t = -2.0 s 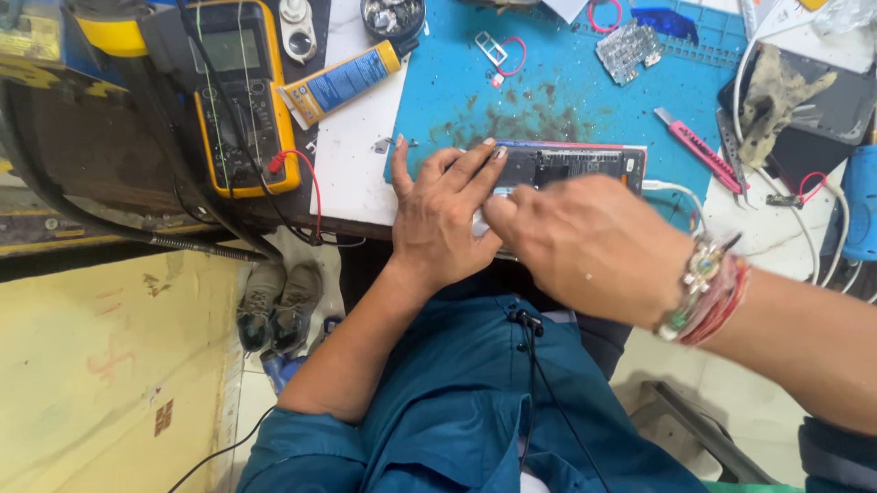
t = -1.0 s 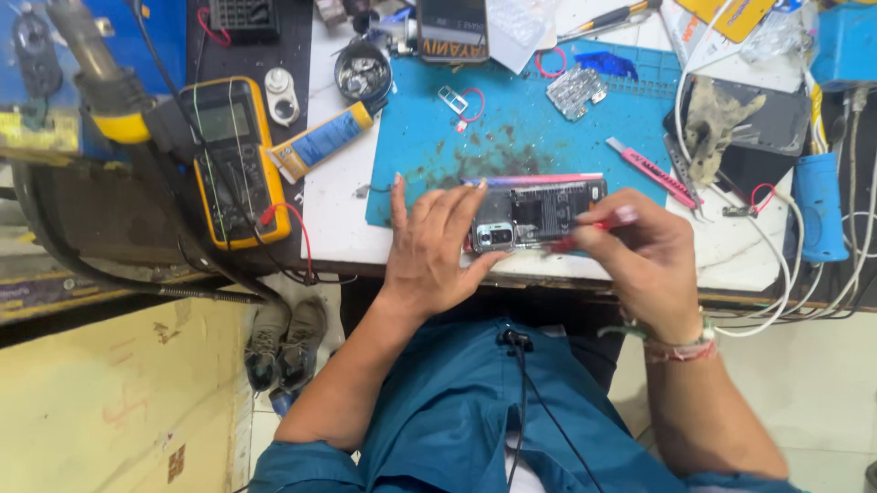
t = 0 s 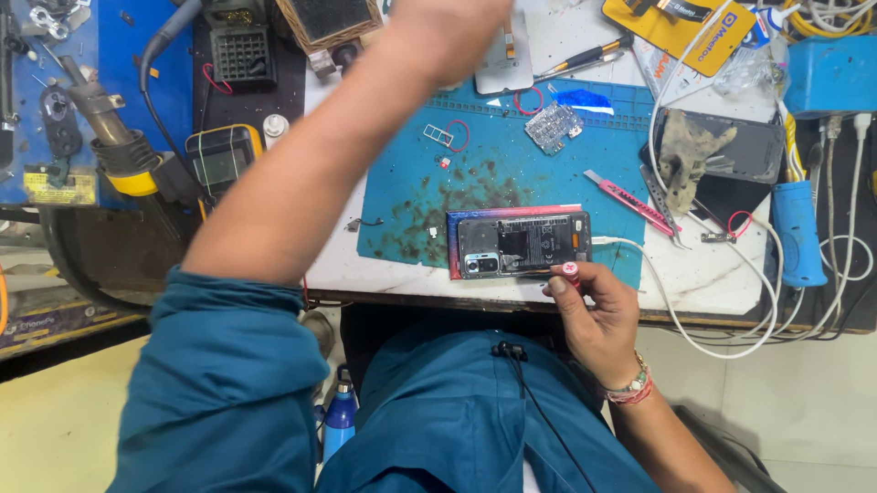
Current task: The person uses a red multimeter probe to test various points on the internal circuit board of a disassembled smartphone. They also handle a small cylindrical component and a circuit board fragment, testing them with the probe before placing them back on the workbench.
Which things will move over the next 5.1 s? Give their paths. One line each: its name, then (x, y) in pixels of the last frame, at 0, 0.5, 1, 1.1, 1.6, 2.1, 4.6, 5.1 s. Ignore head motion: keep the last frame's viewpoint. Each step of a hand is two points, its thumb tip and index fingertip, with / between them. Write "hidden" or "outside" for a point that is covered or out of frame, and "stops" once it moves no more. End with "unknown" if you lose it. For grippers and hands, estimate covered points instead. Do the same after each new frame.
red precision screwdriver: (562, 271) (562, 276) (551, 276) (551, 275) (569, 280) (563, 281) (599, 285) (527, 261)
blue and yellow glue tube: (296, 207) (296, 207) (296, 207) (296, 207) (304, 188) (381, 173) (356, 168) (356, 168)
clear plastic syringe: hidden (489, 68) (367, 120) (344, 87) (324, 106) stops
right hand: (557, 282)/(558, 271) (559, 287)/(558, 275) (550, 286)/(550, 276) (550, 286)/(549, 275) (569, 276)/(568, 265) (570, 276)/(567, 265) (587, 290)/(568, 288) (514, 264)/(524, 254)

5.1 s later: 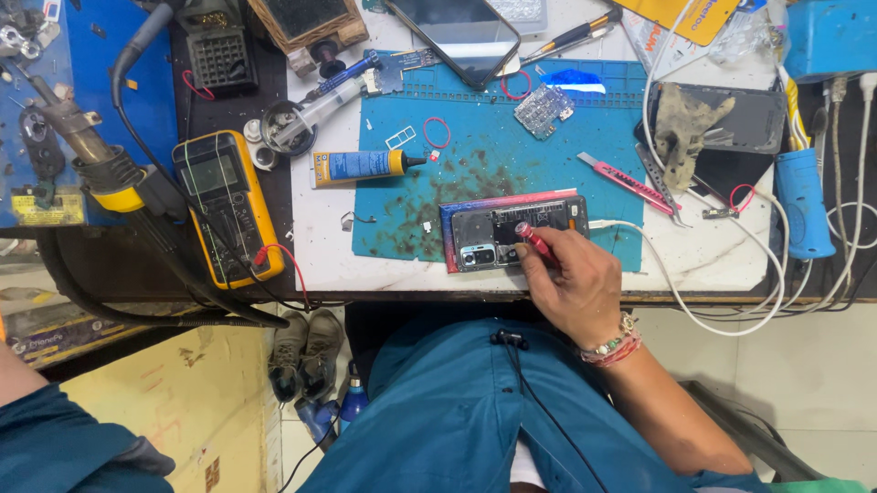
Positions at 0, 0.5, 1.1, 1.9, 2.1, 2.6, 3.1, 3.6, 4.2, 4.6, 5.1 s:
red precision screwdriver: (534, 241) (526, 245) (533, 245) (564, 151) (523, 138) (483, 154) (537, 137) (547, 123) (543, 113) (566, 104) (576, 131)
round magnet with screws and metal bits: hidden hidden (249, 41) (487, 120) stops
right hand: (521, 245)/(532, 234) (518, 246)/(523, 237) (524, 244)/(530, 234) (542, 157)/(553, 141) (501, 155)/(513, 126) (493, 153)/(480, 131) (526, 151)/(531, 141) (532, 124)/(538, 117) (531, 117)/(537, 106) (553, 118)/(561, 105) (568, 130)/(609, 103)

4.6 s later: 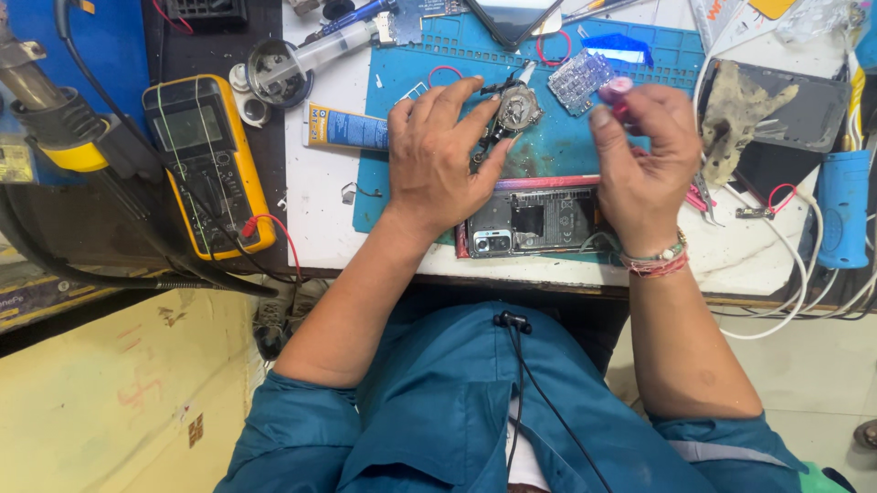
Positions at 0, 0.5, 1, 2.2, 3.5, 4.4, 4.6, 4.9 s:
red precision screwdriver: (619, 99) (626, 131) (674, 162) (668, 223) (661, 216) (663, 189) (663, 183) (663, 173)
left hand: (505, 146)/(493, 101) (503, 147)/(497, 107) (585, 198)/(583, 183) (593, 252)/(587, 204) (579, 267)/(577, 234) stops
right hand: (601, 113)/(613, 99) (616, 128)/(672, 103) (665, 159)/(737, 133) (656, 223)/(712, 211) (635, 224)/(676, 223) (633, 225)/(674, 224) (629, 221)/(672, 221) (639, 179)/(666, 172)

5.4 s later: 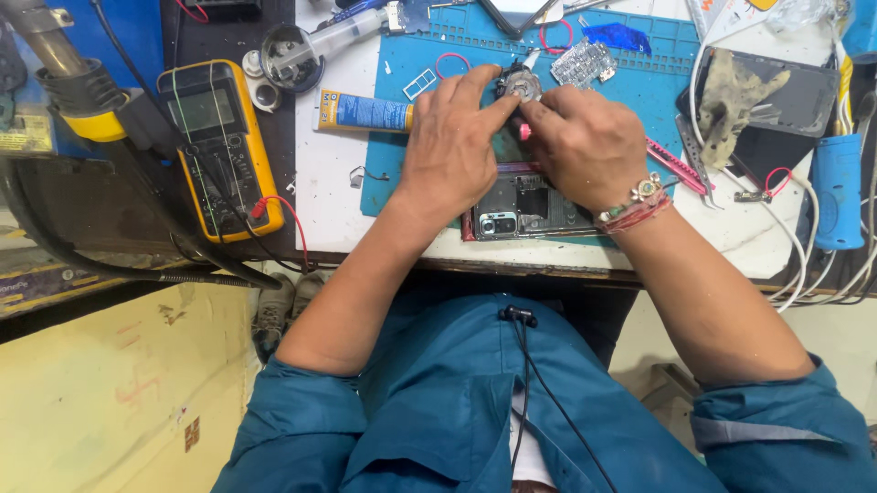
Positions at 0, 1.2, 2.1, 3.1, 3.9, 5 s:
red precision screwdriver: (526, 131) (619, 117) (572, 153) (563, 161) (544, 171) (494, 215)
left hand: (483, 134)/(515, 94) (500, 178)/(505, 152) (505, 181)/(501, 168) (507, 184)/(502, 172) (503, 186)/(500, 172) (511, 249)/(472, 151)
right hand: (532, 134)/(522, 104) (613, 117)/(655, 91) (579, 154)/(620, 138) (565, 164)/(605, 149) (545, 177)/(577, 155) (502, 213)/(500, 191)

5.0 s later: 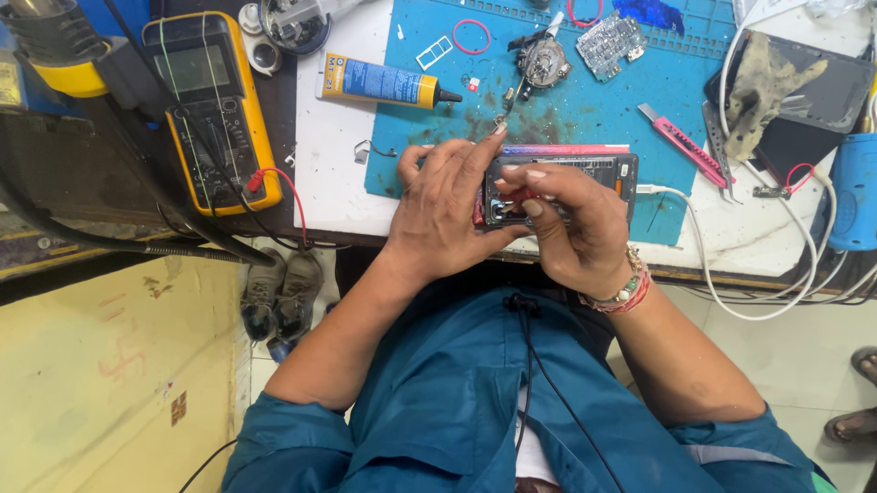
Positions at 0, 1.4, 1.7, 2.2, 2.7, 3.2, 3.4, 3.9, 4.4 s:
red precision screwdriver: (518, 199) hidden hidden (527, 176) (709, 152) (717, 177) (716, 181) (700, 195) (686, 194)
disassembled smartphone: (559, 185) (580, 173) (587, 172) (556, 192) (559, 188) stops
left hand: (528, 235)/(495, 128) (504, 222)/(493, 134) (502, 236)/(494, 134) (527, 237)/(495, 122) (530, 234)/(499, 128) stops
right hand: (526, 197)/(527, 173) (499, 227)/(505, 213) (509, 220)/(526, 207) (523, 193)/(537, 149) (685, 159)/(756, 138) (711, 180)/(776, 161) (704, 184)/(768, 167) (694, 200)/(753, 178) (678, 204)/(716, 195)

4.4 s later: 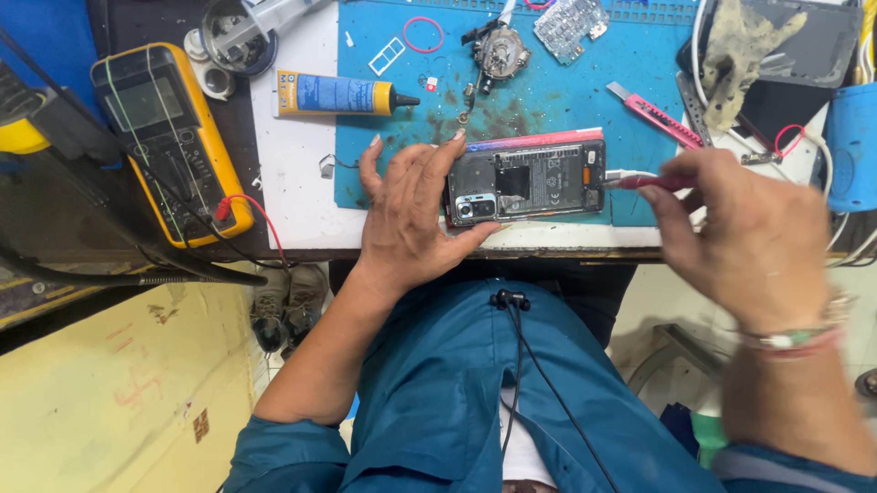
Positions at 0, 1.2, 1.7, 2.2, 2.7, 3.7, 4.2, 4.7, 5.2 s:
red precision screwdriver: (651, 182) (709, 147) (522, 94) (573, 95) (613, 81) (621, 80) (544, 27) (595, 33) (592, 58)
left hand: (497, 231)/(457, 137) (496, 229)/(457, 135) (499, 231)/(461, 136) (499, 230)/(461, 136) (497, 228)/(460, 135) (508, 121)/(494, 75) (492, 95)/(492, 44) (525, 90)/(522, 40) (504, 106)/(503, 99)
right hand: (645, 192)/(681, 180) (664, 134)/(677, 140) (534, 104)/(520, 77) (575, 104)/(569, 82) (600, 87)/(656, 39) (599, 92)/(619, 53) (511, 56)/(533, 48) (557, 53)/(568, 66) (559, 81)/(575, 85)

